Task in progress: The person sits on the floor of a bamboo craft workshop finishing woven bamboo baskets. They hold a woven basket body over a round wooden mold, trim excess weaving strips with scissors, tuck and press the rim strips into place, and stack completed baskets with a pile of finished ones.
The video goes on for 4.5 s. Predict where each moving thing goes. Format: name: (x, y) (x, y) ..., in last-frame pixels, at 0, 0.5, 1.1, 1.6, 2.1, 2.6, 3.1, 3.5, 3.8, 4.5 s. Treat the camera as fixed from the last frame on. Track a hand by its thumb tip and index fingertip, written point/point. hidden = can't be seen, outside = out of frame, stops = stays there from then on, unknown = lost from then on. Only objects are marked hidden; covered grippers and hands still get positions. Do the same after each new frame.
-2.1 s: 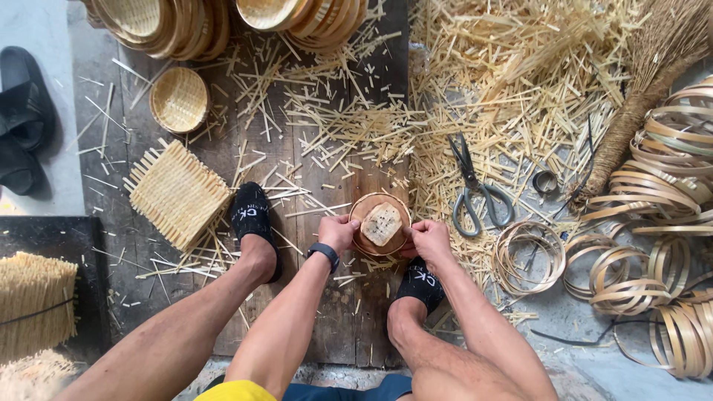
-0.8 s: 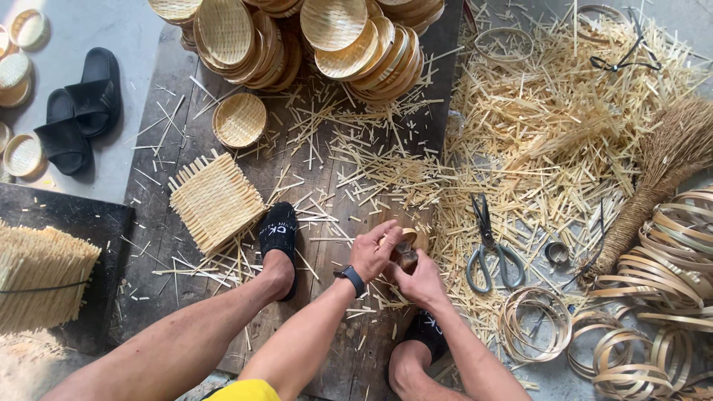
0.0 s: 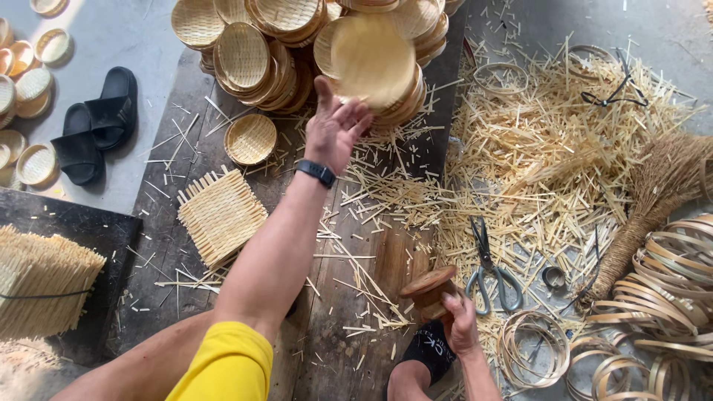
round wooden mold with handle: (430, 292) (392, 273) (389, 263) hidden hidden hidden hidden hidden hidden hidden
round woven bamboo basket: (371, 61) (343, 59) stops
woven bamboo basket body: (222, 215) (222, 215) (224, 208) (384, 259) stops
bamboo rim ring: hidden hidden hidden hidden hidden (527, 348) (535, 349) (429, 314) (418, 324) (429, 296)
left hand: (318, 94)/(339, 103) (383, 260)/(379, 252) (235, 235)/(242, 232) (371, 288)/(386, 281) (359, 260)/(356, 253) (334, 240)/(313, 222) (425, 276)/(424, 260) (416, 267)/(424, 270) (411, 238)/(404, 284) (410, 244)/(411, 258)
right hand: (447, 296)/(435, 284) (417, 278)/(410, 270) (417, 287)/(410, 287) (431, 269)/(421, 265) (406, 269)/(412, 265) (543, 349)/(563, 354) (517, 318)/(518, 321) (438, 280)/(445, 267) (414, 293)/(416, 282) (476, 269)/(457, 283)

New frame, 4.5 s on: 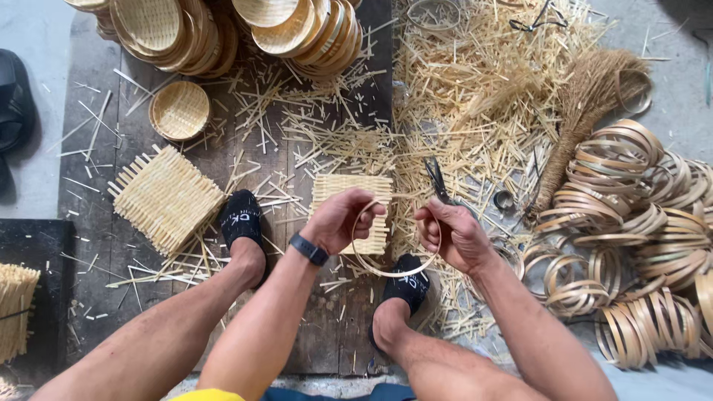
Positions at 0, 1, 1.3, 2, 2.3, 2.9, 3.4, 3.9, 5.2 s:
metal scissors: (442, 195) (442, 195) (442, 195) (442, 195) (442, 195) (442, 195) (442, 195) (442, 195) (404, 242)
woven bamboo basket body: (352, 212) (352, 212) (352, 212) (352, 212) (352, 212) (359, 215) (358, 214) (375, 208) (361, 203)
bamboo rim ring: (396, 236) (354, 218) (351, 217) (353, 218) (353, 220) (360, 226) hidden hidden hidden
left hand: (370, 190)/(373, 202) (319, 210)/(324, 200) (323, 210)/(318, 204) (327, 203)/(319, 202) (325, 200)/(321, 205) (364, 191)/(363, 193) (365, 189)/(358, 191) (365, 212)/(366, 198) (363, 236)/(349, 201)
right hand: (435, 202)/(419, 218) (382, 214)/(385, 207) (379, 214)/(381, 210) (380, 214)/(383, 210) (380, 215)/(382, 211) (353, 248)/(351, 265) (373, 209)/(378, 218) (508, 197)/(521, 195) (394, 261)/(404, 276)

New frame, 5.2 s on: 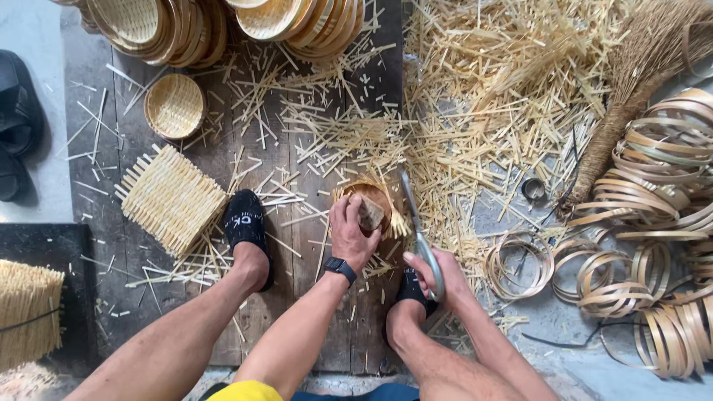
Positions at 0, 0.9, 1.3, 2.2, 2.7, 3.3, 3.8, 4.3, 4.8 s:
round wooden mold with handle: (368, 209) (372, 215) (372, 215) (370, 213) (371, 212) (369, 216) (368, 217) (373, 220) (377, 239)
metal scissors: (419, 236) (428, 216) (433, 215) (425, 208) (424, 211) (427, 216) (437, 208) (456, 200) (454, 197)
woven bamboo basket body: (367, 205) (370, 211) (368, 211) (368, 210) (369, 208) (368, 216) (369, 218) (374, 220) (378, 235)
left hand: (375, 230)/(358, 195) (369, 239)/(375, 203) (372, 238)/(382, 204) (367, 235)/(389, 212) (378, 237)/(384, 218) (365, 232)/(366, 198) (363, 237)/(380, 208) (369, 204)/(350, 183) (373, 208)/(372, 205)
right hand: (407, 258)/(419, 273) (447, 224)/(455, 222) (450, 223)/(459, 218) (437, 227)/(454, 213) (432, 228)/(452, 214) (438, 225)/(448, 218) (439, 220)/(458, 215) (450, 225)/(479, 211) (396, 227)/(397, 216)

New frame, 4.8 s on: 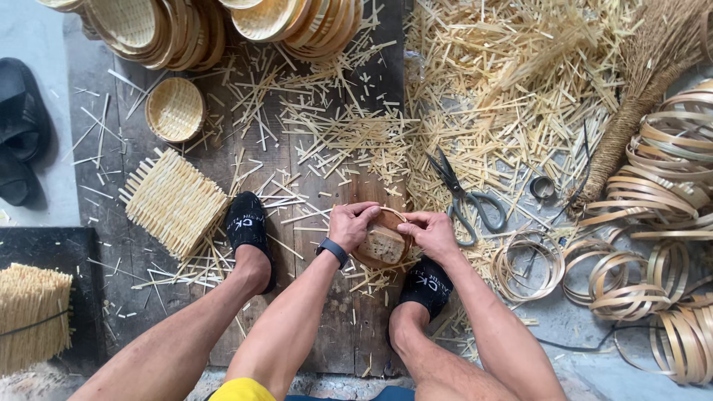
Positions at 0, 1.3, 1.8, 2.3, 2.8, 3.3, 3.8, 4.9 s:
round wooden mold with handle: (381, 239) (403, 229) (410, 233) (377, 211) (381, 203) hidden hidden hidden
woven bamboo basket body: (381, 236) (374, 220) outside outside stops
woven bamboo basket body: (175, 203) (175, 203) (175, 203) (175, 203) (179, 198) (372, 211) (358, 210) (360, 209)
left hand: (376, 208)/(376, 205) (368, 189)/(372, 197) (280, 72)/(310, 79) (334, 197)/(327, 183) (186, 200)/(192, 197) (369, 259)/(378, 242) (332, 214)/(327, 210) (366, 185)/(378, 212)
right hand: (400, 227)/(400, 216) (410, 226)/(403, 228) (427, 228)/(409, 233) (398, 221)/(395, 216) (412, 228)/(406, 231) (397, 212)/(399, 207) (388, 213)/(399, 202) (435, 220)/(421, 214)

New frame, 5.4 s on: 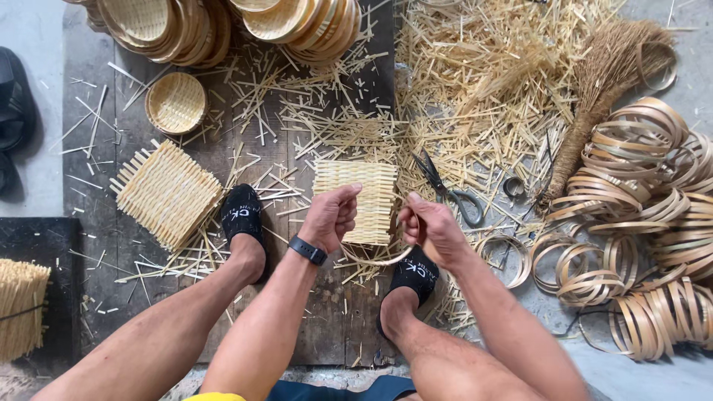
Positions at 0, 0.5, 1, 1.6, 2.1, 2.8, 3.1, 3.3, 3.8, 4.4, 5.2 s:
metal scissors: (444, 192) (444, 192) (444, 192) (444, 192) (444, 192) (444, 192) (444, 192) (444, 192) (444, 192) (444, 192) (448, 215)
bamboo rim ring: (378, 231) (364, 204) (357, 207) (360, 206) (362, 207) (366, 211) hidden hidden hidden hidden hidden
left hand: (357, 186)/(345, 199) (339, 194)/(334, 188) (329, 201)/(326, 195) (333, 198)/(328, 192) (333, 198)/(330, 195) (365, 182)/(365, 181) (365, 179)/(364, 178) (366, 180)/(362, 181) (340, 187)/(331, 186) (355, 187)/(345, 163) (370, 228)/(347, 191)
right hand: (416, 198)/(410, 215) (401, 197)/(403, 193) (386, 202)/(388, 198) (387, 202)/(390, 199) (390, 202)/(395, 195) (355, 239)/(355, 255) (386, 195)/(396, 196) (382, 192)/(387, 205) (342, 180)/(354, 185) (402, 137)/(404, 147) (455, 239)/(460, 229)

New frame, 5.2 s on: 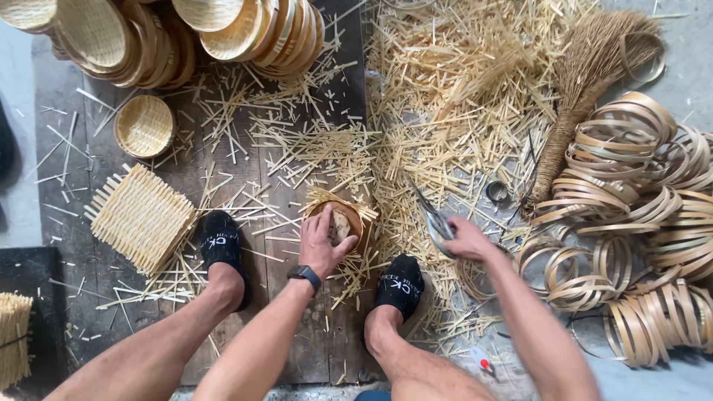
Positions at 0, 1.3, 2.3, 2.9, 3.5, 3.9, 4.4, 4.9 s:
metal scissors: (436, 221) (408, 228) (404, 220) (397, 218) (399, 220) (394, 218) stops
left hand: (352, 240)/(327, 204) (335, 239)/(353, 208) (357, 236)/(339, 203) (352, 241)/(346, 201) (337, 238)/(344, 200) (343, 240)/(356, 208) (349, 241)/(352, 205) (353, 238)/(344, 201)
right hand: (442, 246)/(448, 234) (421, 238)/(431, 235) (412, 233)/(430, 226) (412, 230)/(423, 219) (421, 221)/(425, 222) (415, 227)/(419, 220) (415, 220)/(419, 216) (411, 224)/(415, 219)

